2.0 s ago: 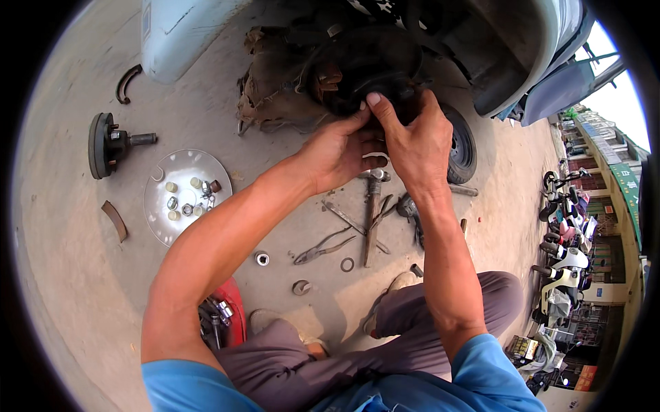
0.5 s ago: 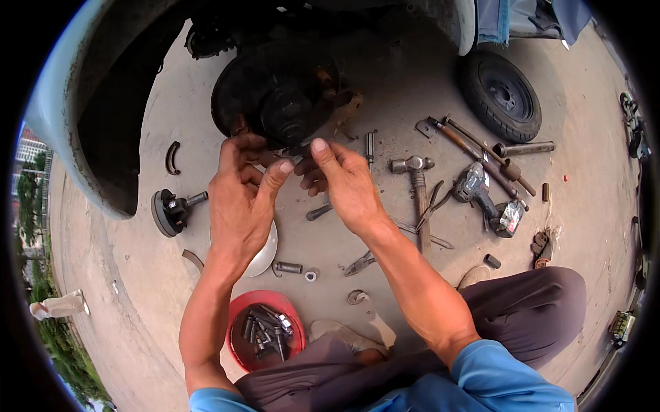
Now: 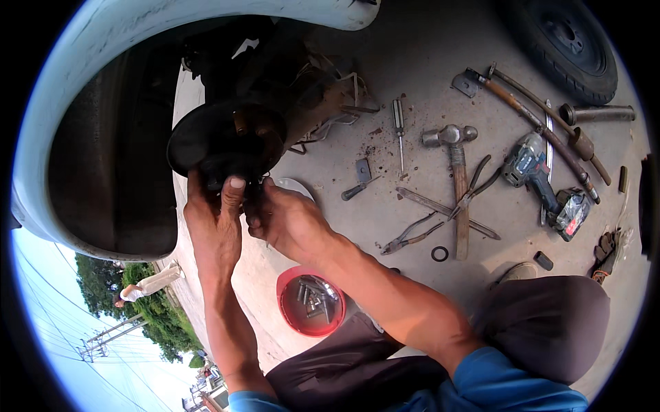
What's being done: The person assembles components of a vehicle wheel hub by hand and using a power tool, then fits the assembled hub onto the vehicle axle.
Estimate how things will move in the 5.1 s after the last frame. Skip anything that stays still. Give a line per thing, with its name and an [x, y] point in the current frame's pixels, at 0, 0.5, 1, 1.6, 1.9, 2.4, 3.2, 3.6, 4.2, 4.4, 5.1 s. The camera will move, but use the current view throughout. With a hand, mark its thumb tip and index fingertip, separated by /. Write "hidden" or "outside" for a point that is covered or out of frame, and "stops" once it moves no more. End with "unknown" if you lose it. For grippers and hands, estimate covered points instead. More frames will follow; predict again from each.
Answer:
black wheel hub assembly: [227, 165] [233, 172] [225, 193] [239, 171] [242, 167] [231, 165] [239, 145] [249, 137] [256, 136] [253, 137] [253, 125]
left hand: [238, 170]/[213, 157] [220, 158]/[197, 166] [163, 194]/[197, 179] [204, 185]/[200, 186] [212, 169]/[219, 183] [258, 169]/[232, 169] [271, 176]/[285, 158] [266, 158]/[288, 139] [278, 154]/[301, 147] [262, 156]/[288, 126] [258, 143]/[261, 108]
right hand: [269, 175]/[250, 192] [261, 186]/[241, 199] [270, 185]/[241, 207] [253, 182]/[241, 213] [253, 182]/[244, 211] [263, 187]/[266, 205] [242, 153]/[251, 124] [234, 155]/[260, 129] [218, 141]/[281, 155] [216, 136]/[273, 154] [254, 151]/[274, 131]

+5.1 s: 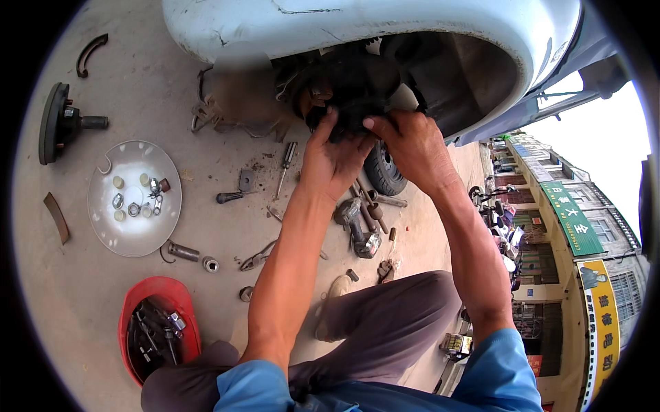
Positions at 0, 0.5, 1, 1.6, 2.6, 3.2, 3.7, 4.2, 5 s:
left hand: [329, 106]/[352, 96] [326, 110]/[359, 112] [324, 112]/[360, 120] [323, 114]/[351, 113] [320, 116]/[355, 112] [322, 116]/[355, 115] [320, 115]/[353, 113] [325, 112]/[358, 114] [334, 113]/[351, 110]
right hand: [374, 123]/[385, 128] [332, 138]/[342, 137] [341, 131]/[338, 141] [388, 123]/[382, 146] [336, 144]/[348, 146] [334, 135]/[337, 141] [338, 132]/[331, 142] [339, 132]/[334, 136] [367, 108]/[377, 129]

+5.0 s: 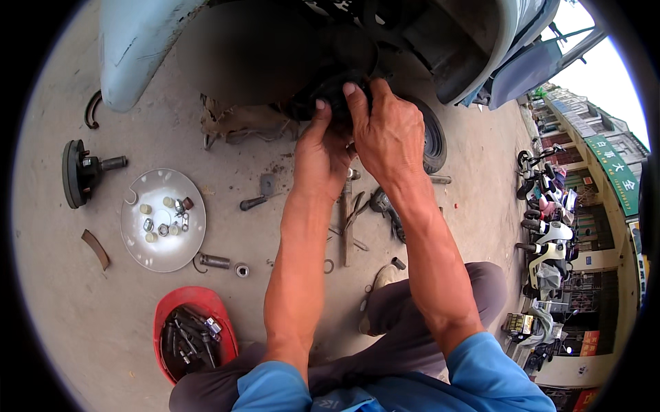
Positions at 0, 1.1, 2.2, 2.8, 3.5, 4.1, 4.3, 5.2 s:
black wheel hub assembly: [338, 88] [334, 93] [258, 127] [257, 102] [308, 85] [335, 103] [336, 104] [340, 108]
left hand: [320, 100]/[343, 92] [330, 121]/[328, 130] [299, 117]/[241, 90] [293, 115]/[245, 86] [300, 115]/[297, 122] [335, 129]/[324, 135] [343, 138]/[332, 136] [322, 113]/[349, 129]
right hand: [350, 85]/[372, 104] [352, 106]/[366, 106] [307, 145]/[299, 131] [305, 137]/[298, 129] [343, 131]/[337, 127] [347, 113]/[363, 104] [357, 115]/[368, 110] [366, 90]/[389, 107]

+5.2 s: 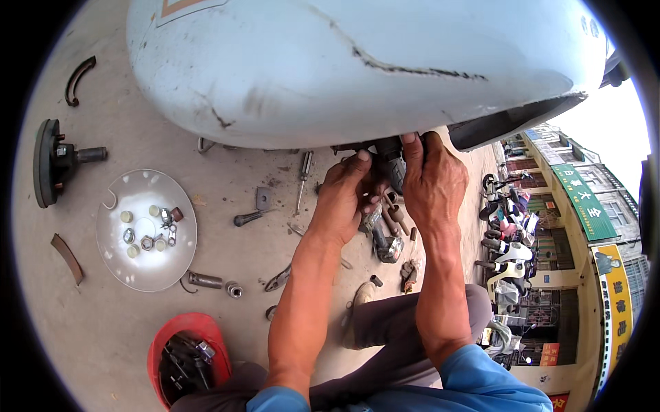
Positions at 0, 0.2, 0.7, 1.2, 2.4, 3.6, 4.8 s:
black wheel hub assembly: [386, 147] [385, 129] [391, 130] stops
steel combination pliers: [278, 279] [278, 279] [278, 279] [278, 279] [373, 199] [381, 199] [386, 201]
left hand: [362, 146]/[383, 165] [374, 147]/[382, 174] [334, 184]/[325, 190] [238, 239]/[232, 215] [378, 191]/[381, 197] [387, 193]/[378, 196] [398, 190]/[388, 202]
right hand: [409, 133]/[420, 150] [414, 124]/[413, 152] [394, 218]/[398, 215] [331, 276]/[325, 268] [387, 233]/[367, 222] [404, 224]/[365, 223] [411, 226]/[378, 218]

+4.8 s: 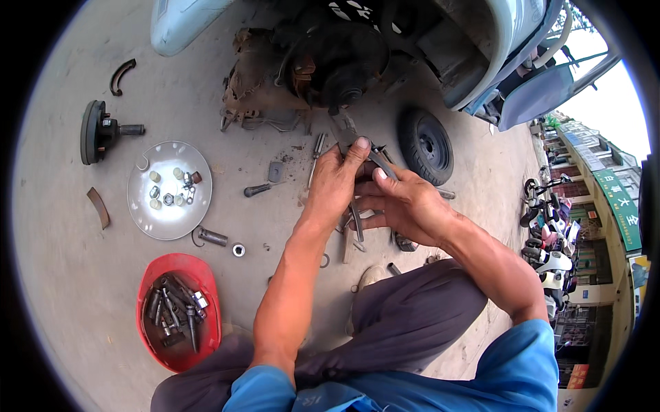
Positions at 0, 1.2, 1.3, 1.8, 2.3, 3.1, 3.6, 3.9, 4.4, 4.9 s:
steel combination pliers: [354, 147] [394, 117] [395, 115] [383, 242] [345, 272] stops
blue-grey cordless impact wrench: [404, 241] [404, 241] [404, 241] [404, 241] [405, 216] [397, 220] [398, 211] [395, 210] [393, 217] [390, 227]
left hand: [367, 138]/[369, 158] [390, 108]/[411, 136] [394, 111]/[414, 137] [328, 96]/[356, 102] [330, 93]/[327, 80] [219, 190]/[234, 163] [209, 311]/[204, 297] [176, 331]/[162, 316] [172, 315]/[157, 308] [218, 245]/[218, 235]
right hand: [378, 169]/[352, 168] [398, 163]/[398, 170] [402, 161]/[397, 168] [394, 261]/[388, 260] [381, 240]/[382, 234] [353, 265]/[353, 249] [384, 219]/[390, 196] [392, 220]/[401, 198] [389, 227]/[400, 204] [384, 235]/[400, 211]

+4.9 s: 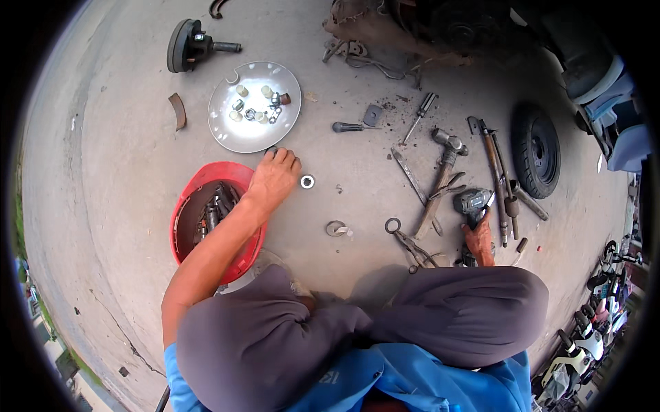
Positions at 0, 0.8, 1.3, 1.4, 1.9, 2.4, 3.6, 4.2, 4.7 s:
blue-grey cordless impact wrench: [474, 218] [469, 219] [470, 219] [470, 218] [510, 220] [508, 189] [466, 178] stops
long steel socket: [284, 161] [439, 65] [445, 60] [447, 60] [442, 64] [460, 70] [466, 74] stops
left hand: [287, 175]/[290, 165] [447, 42]/[451, 70] [448, 34]/[456, 63] [449, 34]/[463, 62] [450, 38]/[446, 65] [460, 41]/[464, 63] [434, 45]/[451, 72] [430, 50]/[451, 67] [429, 51]/[452, 69]
right hand: [465, 225]/[489, 205] [457, 224]/[482, 206] [458, 225]/[483, 206] [458, 224]/[482, 206] [500, 217]/[505, 205] [464, 205]/[469, 175] [426, 161]/[431, 155] [431, 167]/[436, 157] [432, 163]/[441, 152]

